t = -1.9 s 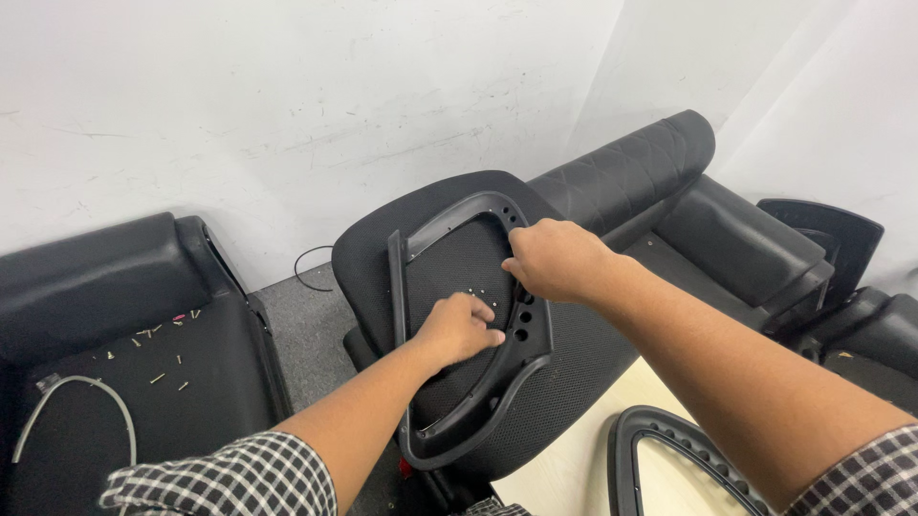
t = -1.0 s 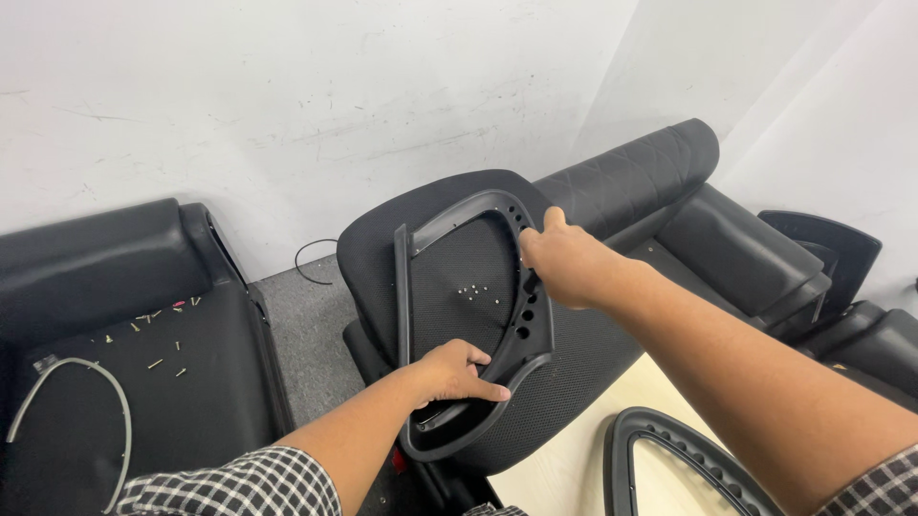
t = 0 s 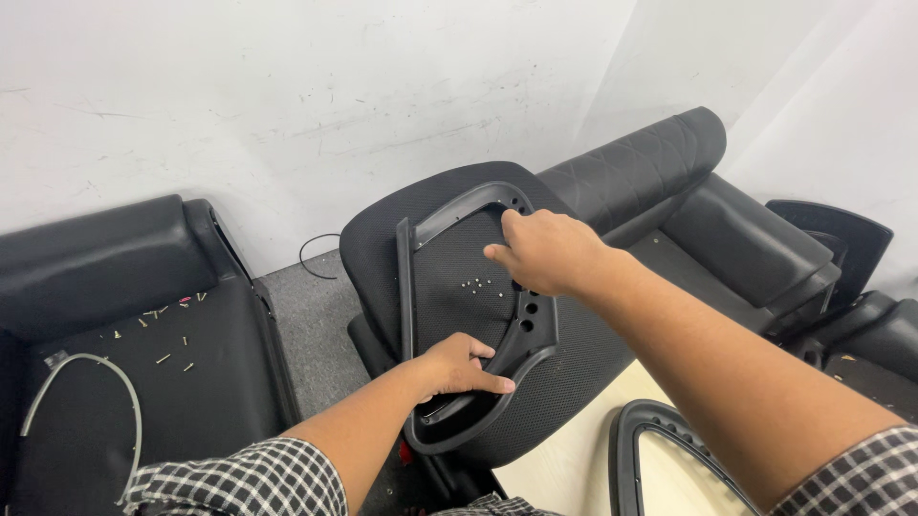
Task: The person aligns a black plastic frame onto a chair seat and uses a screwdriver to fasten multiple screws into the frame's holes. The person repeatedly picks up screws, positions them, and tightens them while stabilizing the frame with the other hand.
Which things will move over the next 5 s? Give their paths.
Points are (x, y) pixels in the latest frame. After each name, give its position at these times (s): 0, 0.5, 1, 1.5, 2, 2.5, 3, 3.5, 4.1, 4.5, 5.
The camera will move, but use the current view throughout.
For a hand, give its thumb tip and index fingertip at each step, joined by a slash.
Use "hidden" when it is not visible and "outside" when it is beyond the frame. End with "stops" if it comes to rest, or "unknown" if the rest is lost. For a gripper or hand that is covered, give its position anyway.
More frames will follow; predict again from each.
right hand: (490, 250)/(524, 251) (526, 269)/(515, 252) (519, 264)/(536, 258) (512, 260)/(545, 267) (523, 281)/(526, 259) (511, 245)/(517, 236) (535, 244)/(539, 228) (522, 243)/(550, 248) (536, 241)/(567, 251) (541, 256)/(527, 239) (521, 232)/(526, 218)

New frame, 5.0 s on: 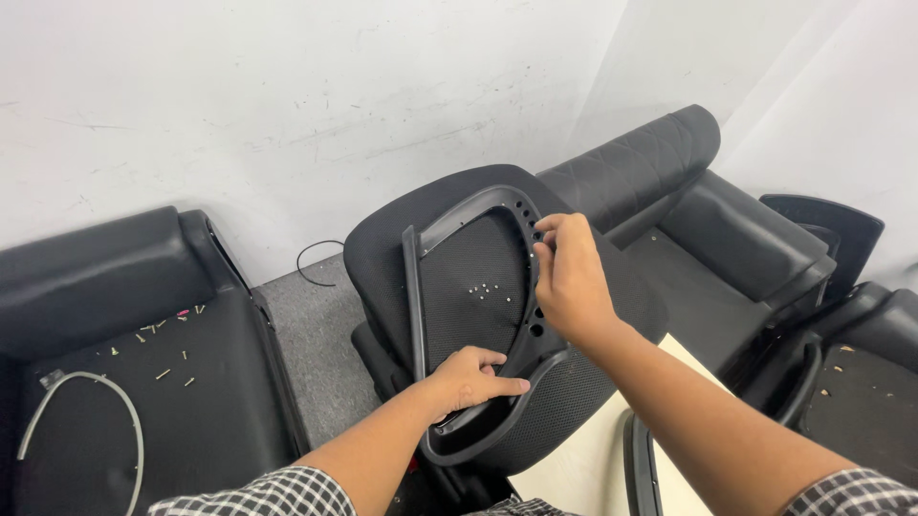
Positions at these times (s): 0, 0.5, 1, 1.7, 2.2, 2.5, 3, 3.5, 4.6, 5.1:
black-handled screwdriver: (542, 275) (549, 278) (550, 276) (552, 276) (548, 282) (556, 284) (547, 286) (586, 290) (553, 327) (550, 324)
left hand: (525, 391)/(497, 360) (518, 392)/(494, 363) (516, 387)/(494, 363) (512, 385)/(494, 360) (512, 387)/(494, 362) (511, 389)/(493, 363) (511, 385)/(494, 363) (507, 380)/(496, 356) (526, 328)/(521, 322) (526, 323)/(520, 329)
right hand: (537, 242)/(541, 229) (550, 247)/(553, 220) (547, 259)/(559, 234) (560, 261)/(561, 233) (546, 266)/(574, 270) (545, 288)/(542, 265) (558, 279)/(545, 276) (593, 270)/(610, 264) (569, 341)/(575, 345) (564, 339)/(569, 343)

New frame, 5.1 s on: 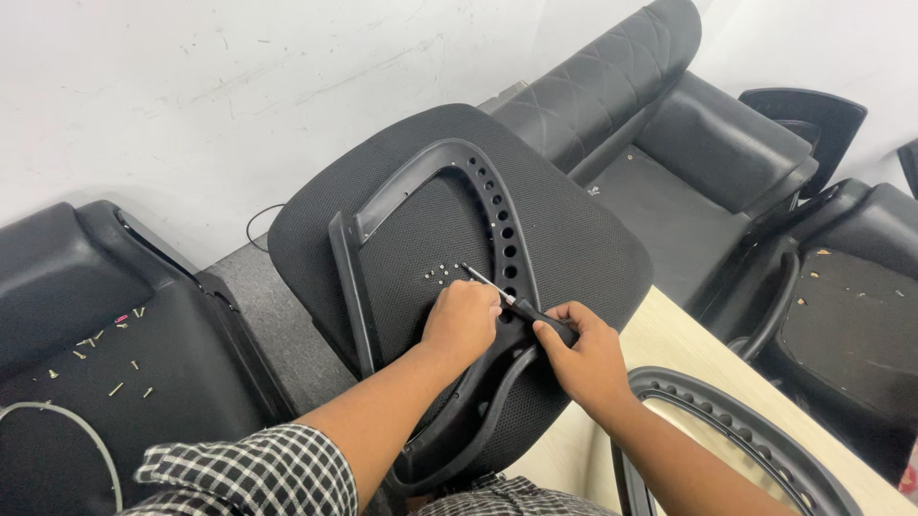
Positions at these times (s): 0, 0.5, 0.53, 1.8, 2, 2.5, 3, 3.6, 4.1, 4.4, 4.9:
black-handled screwdriver: (522, 308) (520, 307) (521, 307) (535, 296) (535, 300) (537, 292) (536, 299) (539, 308) (536, 310) stops
left hand: (497, 306)/(490, 313) (496, 309)/(485, 303) (495, 311)/(484, 303) (493, 312)/(488, 302) (494, 314)/(485, 305) (499, 316)/(490, 306) (494, 316)/(483, 308) (491, 303)/(486, 297) (488, 320)/(490, 316) (491, 322)/(491, 319) (479, 305)/(466, 322)
right hand: (539, 325)/(545, 326) (541, 325)/(546, 325) (541, 325)/(547, 324) (557, 307)/(558, 312) (558, 313)/(557, 317) (571, 299)/(565, 307) (568, 304)/(562, 316) (571, 313)/(565, 325) (569, 318)/(565, 330) stops

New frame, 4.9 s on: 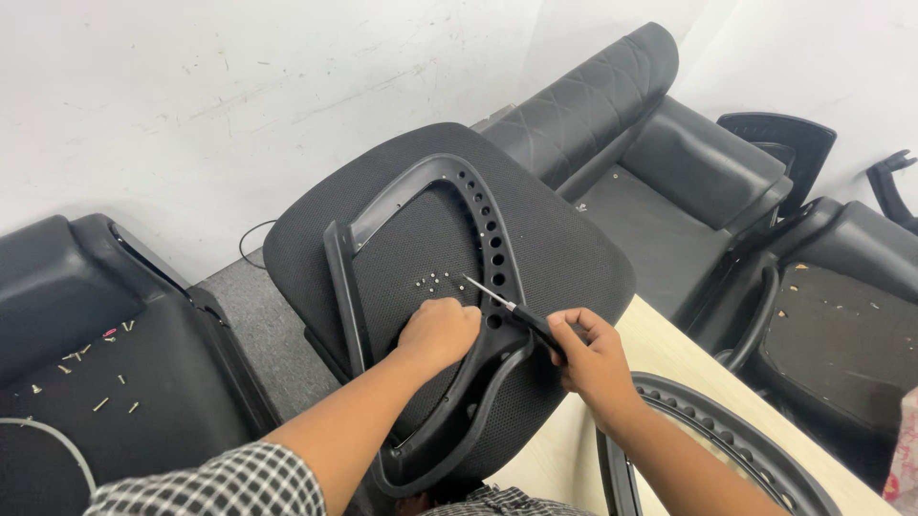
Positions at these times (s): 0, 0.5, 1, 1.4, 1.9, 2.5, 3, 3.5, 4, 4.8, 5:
black-handled screwdriver: (522, 315) (494, 307) (501, 315) (497, 334) (522, 316) (554, 312) (562, 317) (560, 320) (559, 325) (555, 310) (550, 306)
small screw: hidden (456, 304) (421, 289) (425, 304) (420, 315) (405, 305) (418, 315) (420, 320) (421, 321) (430, 332) (429, 333)
left hand: (469, 307)/(457, 325) (455, 308)/(455, 316) (411, 292)/(420, 284) (416, 307)/(417, 298) (411, 317)/(415, 311) (390, 307)/(393, 294) (405, 321)/(410, 311) (411, 327)/(414, 318) (409, 329)/(413, 317) (421, 338)/(424, 328) (422, 337)/(423, 328)
right hand: (553, 317)/(548, 329) (529, 311)/(520, 320) (546, 324)/(531, 336) (542, 343)/(529, 349) (561, 321)/(555, 311) (630, 289)/(617, 304) (637, 288)/(623, 307) (627, 289)/(626, 308) (626, 295)/(624, 319) (614, 293)/(608, 283) (606, 299)/(601, 275)

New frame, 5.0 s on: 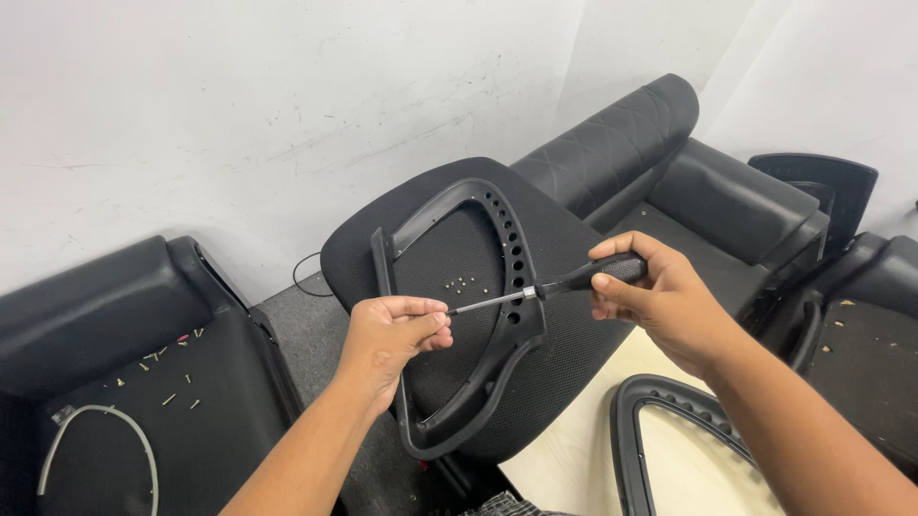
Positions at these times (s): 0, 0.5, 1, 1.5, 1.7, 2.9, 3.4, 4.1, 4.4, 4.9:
black-handled screwdriver: (549, 287) (550, 288) (552, 275) (535, 272) (524, 274) (507, 269) (520, 283) (530, 275) (532, 280) (536, 288)
small screw: (448, 312) (450, 311) (459, 314) (470, 294) (469, 292) (466, 293) (456, 320) (445, 293) (444, 296) (445, 307)
left hand: (442, 314)/(443, 310) (445, 313)/(446, 309) (451, 316)/(457, 310) (447, 306)/(435, 303) (472, 338)/(447, 321) (468, 360)/(450, 343) (459, 323)/(462, 311) (434, 292)/(444, 286) (434, 300)/(438, 295) (436, 307)/(441, 302)
right hand: (595, 277)/(593, 261) (597, 255)/(593, 266) (590, 259)/(613, 225) (558, 265)/(565, 243) (545, 273)/(549, 250) (521, 261)/(522, 243) (549, 265)/(547, 252) (580, 261)/(575, 248) (586, 266)/(580, 253) (588, 271)/(585, 260)

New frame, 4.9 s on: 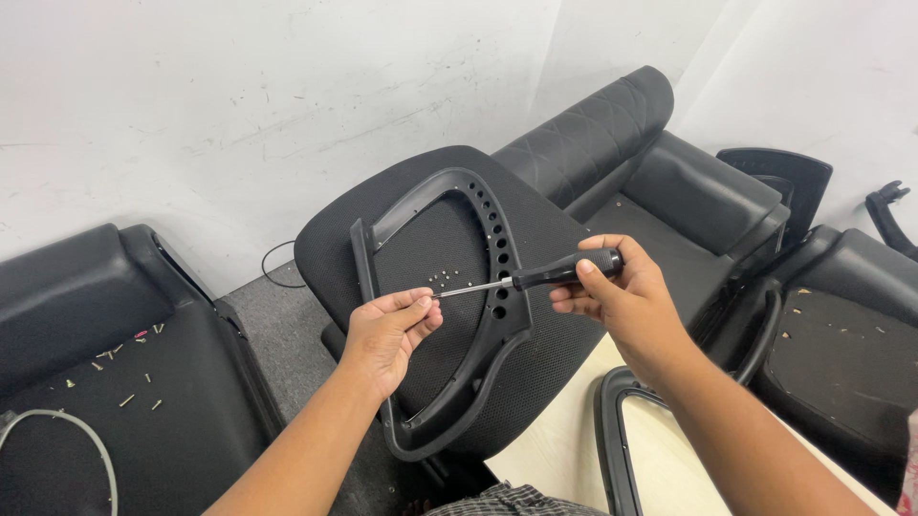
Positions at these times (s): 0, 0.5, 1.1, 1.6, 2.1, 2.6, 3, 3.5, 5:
black-handled screwdriver: (529, 278) (542, 286) (540, 287) (535, 265) (507, 263) (492, 267) (499, 271) (522, 281) (540, 272)
small screw: (435, 297) (447, 308) (449, 316) (441, 288) (458, 278) (451, 287) (448, 292) (451, 306) (448, 288)
left hand: (425, 297)/(430, 292) (441, 310)/(443, 307) (444, 315)/(448, 311) (446, 300)/(438, 285) (445, 386)/(444, 361) (451, 390)/(442, 354) (449, 348)/(441, 324) (447, 307)/(454, 299) (439, 290)/(445, 284)
right hand: (582, 260)/(578, 250) (582, 262)/(589, 276) (573, 268)/(575, 267) (575, 238)/(580, 230) (515, 265)/(524, 245) (499, 265)/(506, 251) (511, 267)/(517, 252) (547, 271)/(548, 259) (580, 258)/(582, 248)

